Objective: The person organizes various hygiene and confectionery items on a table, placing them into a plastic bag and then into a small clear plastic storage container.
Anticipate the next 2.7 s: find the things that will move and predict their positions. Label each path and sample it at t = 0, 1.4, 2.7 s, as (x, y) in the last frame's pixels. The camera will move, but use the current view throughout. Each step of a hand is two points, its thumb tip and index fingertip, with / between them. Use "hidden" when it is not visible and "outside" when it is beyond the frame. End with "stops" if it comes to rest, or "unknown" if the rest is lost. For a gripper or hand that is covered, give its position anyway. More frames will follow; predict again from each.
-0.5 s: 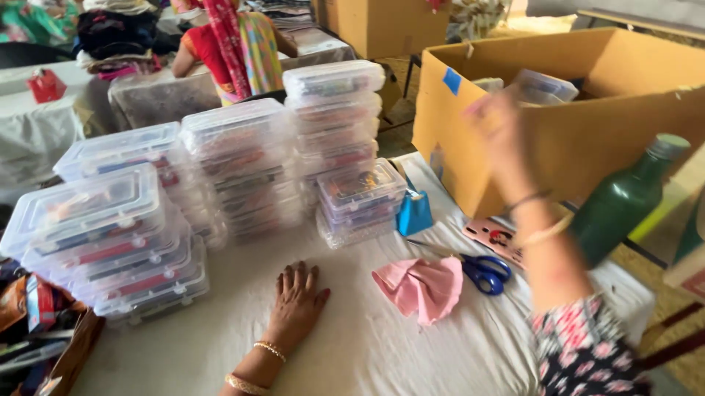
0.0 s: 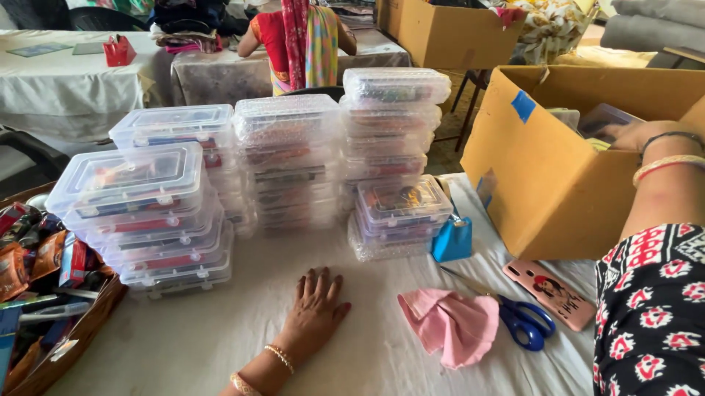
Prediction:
clear plastic container with hinged lid: hidden (648, 65) (331, 284)
pink cloth: (452, 323) (452, 323) (401, 284)
left hand: (347, 304)/(335, 276) (346, 302)/(336, 276) (293, 270)/(301, 263)
right hand: (601, 164)/(599, 132) outside (406, 264)/(405, 252)

